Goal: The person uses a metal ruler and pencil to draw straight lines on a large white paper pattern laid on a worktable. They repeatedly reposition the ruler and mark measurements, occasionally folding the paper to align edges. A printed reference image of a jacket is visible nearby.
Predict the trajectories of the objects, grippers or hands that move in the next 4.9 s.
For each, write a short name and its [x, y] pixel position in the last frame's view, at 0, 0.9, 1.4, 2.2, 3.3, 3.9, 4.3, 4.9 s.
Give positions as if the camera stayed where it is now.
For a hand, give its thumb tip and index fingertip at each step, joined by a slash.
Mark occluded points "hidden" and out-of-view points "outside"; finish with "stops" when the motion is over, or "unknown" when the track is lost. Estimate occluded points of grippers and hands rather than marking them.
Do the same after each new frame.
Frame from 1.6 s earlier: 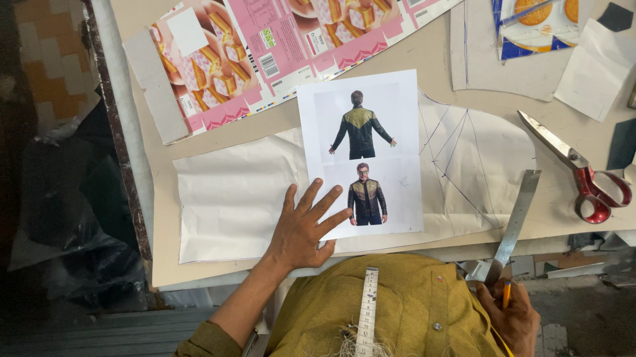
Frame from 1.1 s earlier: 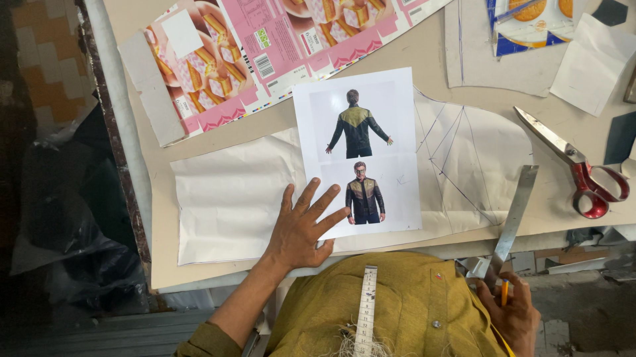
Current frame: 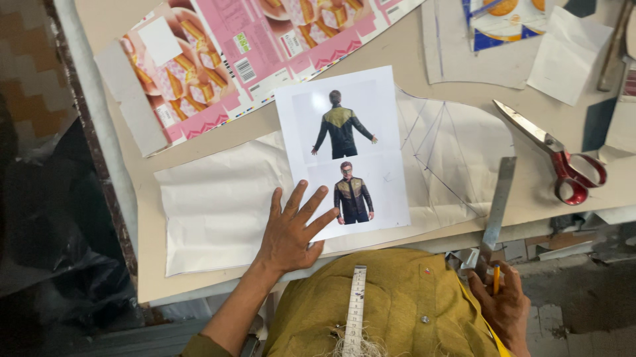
metal ruler: [496, 213] [441, 187] [437, 185] [442, 190] [444, 182] [443, 181] stops
yellow pen: [496, 280] [487, 225] [486, 229] [487, 237] [500, 236] [506, 233] stops
printed jacket reference sheet: [343, 152] [284, 107] stops
left hand: [317, 239]/[335, 214] [396, 186]/[414, 165] [402, 180]/[417, 160] [404, 172]/[408, 156] [408, 164]/[410, 144] [408, 158]/[408, 138] [405, 157]/[407, 137] [400, 147]/[407, 132]
right hand: [473, 277]/[495, 266] [480, 229]/[486, 214] [479, 231]/[482, 214] [482, 235]/[483, 219] [491, 230]/[492, 218] stops

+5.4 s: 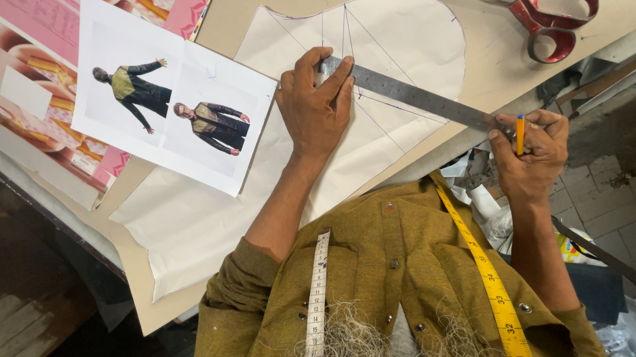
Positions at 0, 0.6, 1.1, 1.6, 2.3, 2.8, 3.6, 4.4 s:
metal ruler: [417, 97] [417, 97] [417, 95] [416, 95] [415, 94] [417, 98] [401, 100] [411, 105]
yellow pen: [520, 134] [521, 134] [520, 133] [521, 133] [527, 128] [524, 133] [424, 125] [464, 142]
right hand: [493, 135]/[497, 126] [493, 135]/[496, 128] [493, 136]/[495, 125] [494, 135]/[499, 124] [497, 127]/[502, 122] [497, 133]/[501, 128] [399, 120]/[397, 107] [435, 131]/[433, 121]

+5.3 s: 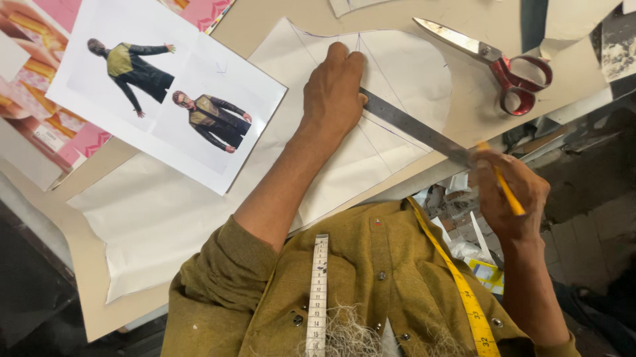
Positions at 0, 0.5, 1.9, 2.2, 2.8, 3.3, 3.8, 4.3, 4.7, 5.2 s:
metal ruler: [415, 129] [409, 125] [387, 100] [386, 100] [386, 102] [385, 101] [384, 101] stops
yellow pen: [502, 182] [493, 198] [420, 186] [415, 173] [414, 133] [415, 129] [413, 127] [413, 128] [412, 129] [414, 118]
left hand: [364, 98]/[355, 71] [348, 101]/[348, 83] [377, 128]/[377, 57] [383, 136]/[382, 54] [377, 142]/[382, 53] [378, 141]/[381, 55] [378, 141]/[380, 56] stops
right hand: [479, 161]/[477, 151] [473, 188]/[475, 181] [397, 181]/[404, 173] [391, 169]/[398, 159] [388, 143]/[393, 127] [392, 140]/[395, 126] [391, 140]/[394, 126] [391, 140]/[394, 126] [393, 137]/[392, 120] [386, 111]/[384, 107]

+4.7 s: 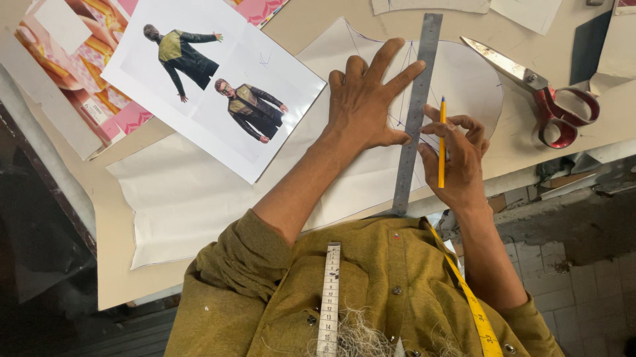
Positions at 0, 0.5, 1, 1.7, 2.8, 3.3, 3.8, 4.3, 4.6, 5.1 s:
metal ruler: [416, 114] [414, 114] [410, 116] [401, 132] [403, 131] [426, 116] [446, 103] [454, 124] [457, 170] [466, 163]
yellow pen: [442, 143] [449, 133] [435, 129] [425, 108] [425, 158] [456, 200] [486, 189] [512, 204] [525, 225] [534, 213]
left hand: [403, 148]/[420, 67] [402, 147]/[418, 67] [395, 146]/[415, 65] [379, 147]/[407, 57] [390, 158]/[407, 52] [390, 131]/[420, 81] [402, 134]/[406, 102] [403, 142]/[403, 96] [406, 137]/[417, 119] [402, 143]/[412, 121]
right hand: [422, 149]/[425, 132] [422, 122]/[419, 118] [407, 114]/[409, 113] [403, 91]/[407, 80] [404, 140]/[403, 135] [421, 204]/[444, 184] [456, 192]/[482, 177] [484, 202]/[500, 190] [510, 214]/[511, 207] [519, 204]/[519, 197]

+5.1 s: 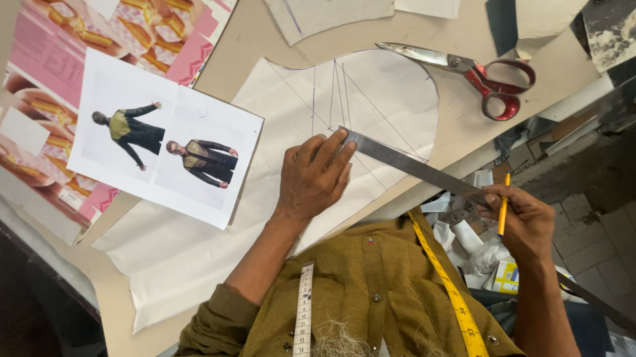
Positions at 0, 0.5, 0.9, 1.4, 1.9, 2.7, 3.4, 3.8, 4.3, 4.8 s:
metal ruler: [419, 170] [416, 168] [418, 169] [417, 168] [507, 143] [484, 90] [471, 75] [442, 21] [422, 42] [422, 42]
yellow pen: [504, 203] [504, 203] [506, 201] [506, 200] [549, 231] [512, 182] [503, 144] [467, 122] [441, 178] [481, 129]
white paper sleeve pattern: [272, 193] [272, 193] [272, 193] [272, 193] [272, 193] [272, 193] [291, 190] [256, 194] [261, 212] [289, 181]
left hand: [347, 166]/[350, 144] [346, 170]/[354, 147] [347, 171]/[356, 150] [344, 170]/[354, 152] [335, 168]/[323, 127] [331, 156]/[312, 119] [307, 268]/[308, 217] [239, 284]/[237, 240] [224, 298]/[227, 267] [143, 315]/[137, 298]
right hand: [488, 197]/[487, 189] [489, 195]/[487, 188] [491, 194]/[489, 191] [489, 195]/[487, 187] [519, 214]/[515, 205] [496, 171]/[496, 158] [486, 133]/[500, 115] [462, 109]/[448, 86] [440, 175]/[408, 168] [477, 143]/[451, 134]

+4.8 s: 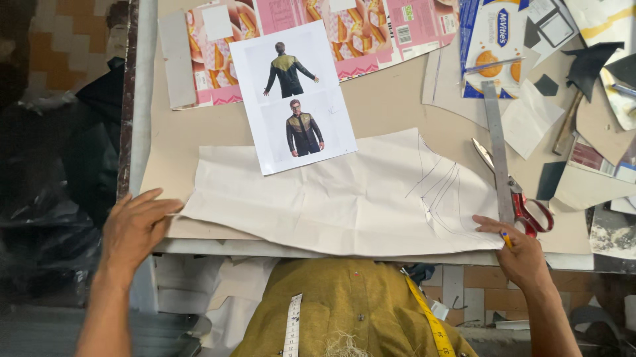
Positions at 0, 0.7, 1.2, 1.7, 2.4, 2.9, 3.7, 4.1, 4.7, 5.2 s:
yellow pen: [507, 239] [523, 229] [516, 215] [522, 206] [546, 235] [556, 223] [594, 204] [498, 234] [486, 246] [486, 244]
white paper sleeve pattern: [338, 194] [342, 192] [322, 196] [334, 191] [325, 216] [301, 209] [334, 182] [318, 178] [312, 213] [315, 204]
left hand: [170, 219]/[179, 202] [196, 218]/[208, 205] [178, 198]/[173, 210] [186, 201]/[186, 202] [168, 220]/[155, 213] [170, 200]/[157, 183] [159, 180]/[156, 163] [142, 189]/[144, 184] [202, 225]/[175, 187] [288, 279]/[284, 225]
right hand: [499, 248]/[481, 231] [510, 234]/[494, 220] [491, 211]/[493, 211] [498, 197]/[501, 205] [527, 226]/[519, 225] [511, 223]/[513, 208] [553, 195]/[553, 191] [491, 220]/[485, 212] [490, 241]/[479, 227] [486, 236]/[477, 223]

